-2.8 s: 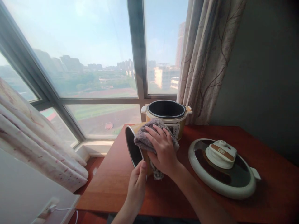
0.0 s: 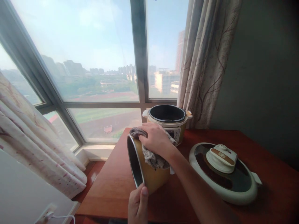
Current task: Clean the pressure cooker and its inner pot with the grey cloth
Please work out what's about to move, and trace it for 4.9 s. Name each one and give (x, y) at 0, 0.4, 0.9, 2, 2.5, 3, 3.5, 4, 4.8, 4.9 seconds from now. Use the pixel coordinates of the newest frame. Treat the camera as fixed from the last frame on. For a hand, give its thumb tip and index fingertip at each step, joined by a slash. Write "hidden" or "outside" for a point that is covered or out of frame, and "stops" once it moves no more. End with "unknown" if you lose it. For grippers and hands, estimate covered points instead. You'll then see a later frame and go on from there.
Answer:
gold inner pot: (147, 165) (137, 156) (140, 144) (136, 143) (145, 148) (144, 156) (148, 163) (145, 162) (143, 153) (143, 151)
grey patterned cloth: (152, 151) (149, 141) (154, 153) (151, 146) (159, 158) (159, 150) (155, 152) (151, 144) (160, 154) (161, 155)
left hand: (146, 188)/(155, 188) (143, 161)/(151, 160) (136, 141)/(142, 136) (142, 166)/(143, 175) (140, 145)/(145, 143) (143, 156)/(149, 161) (150, 182)/(155, 180) (152, 183)/(156, 190) unknown
right hand: (140, 135)/(137, 132) (144, 149)/(139, 133) (149, 172)/(151, 154) (146, 160)/(144, 145) (155, 181)/(151, 166) (153, 156)/(145, 142) (140, 133)/(139, 131) (143, 139)/(143, 127) (158, 173)/(159, 153) (160, 171)/(159, 153)

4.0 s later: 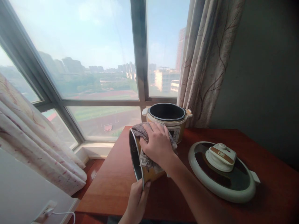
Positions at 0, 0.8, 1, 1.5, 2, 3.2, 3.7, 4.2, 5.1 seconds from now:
gold inner pot: (144, 161) (142, 151) (142, 149) (144, 158) (141, 154) (130, 160) (127, 162) (129, 161) (134, 160)
grey patterned cloth: (150, 142) (159, 152) (160, 153) (155, 146) (151, 141) hidden (163, 157) (148, 144) (159, 144)
right hand: (142, 137)/(142, 126) (157, 171)/(158, 151) (159, 169)/(158, 151) (152, 141)/(147, 128) (150, 155)/(145, 137) unknown

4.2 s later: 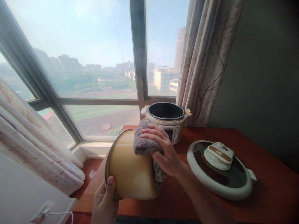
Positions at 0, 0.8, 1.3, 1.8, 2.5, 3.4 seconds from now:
gold inner pot: (128, 161) (133, 160) (130, 161) (119, 152) (125, 165) (123, 162)
grey patterned cloth: (148, 143) (158, 143) (161, 172) (139, 165) (150, 153) (155, 165)
right hand: (152, 151)/(141, 138) (156, 134)/(153, 125) (161, 173)/(163, 158) (119, 200)/(115, 172) (144, 143)/(144, 127) (156, 175)/(149, 159)

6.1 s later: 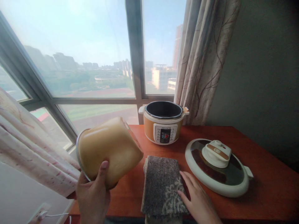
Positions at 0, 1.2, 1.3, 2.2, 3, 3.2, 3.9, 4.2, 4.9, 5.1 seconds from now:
gold inner pot: (109, 154) (162, 92) (164, 91) hidden (164, 110) (165, 110) (164, 116) stops
gold and white pressure cooker body: (163, 123) (163, 123) (163, 123) (163, 123) (163, 123) (165, 124) (166, 132) (165, 132) (161, 134) (161, 134)
round pressure cooker lid: (217, 164) (217, 164) (217, 164) (217, 164) (217, 164) (217, 164) (217, 164) (217, 164) (219, 165) (228, 163)
left hand: (106, 160)/(101, 158) (162, 104)/(157, 103) (162, 103)/(158, 101) unknown
right hand: (182, 189)/(179, 172) (183, 85)/(183, 83) (183, 84)/(185, 84) unknown

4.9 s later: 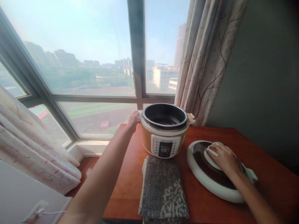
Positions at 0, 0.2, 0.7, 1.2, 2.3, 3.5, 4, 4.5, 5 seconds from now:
round pressure cooker lid: (220, 169) (230, 167) (235, 123) (167, 111) (163, 115) stops
right hand: (208, 150)/(209, 147) (221, 145)/(221, 143) (226, 99)/(224, 94) (162, 96)/(166, 95) (157, 102)/(161, 102) (181, 97)/(179, 97) (159, 104)/(163, 104) stops

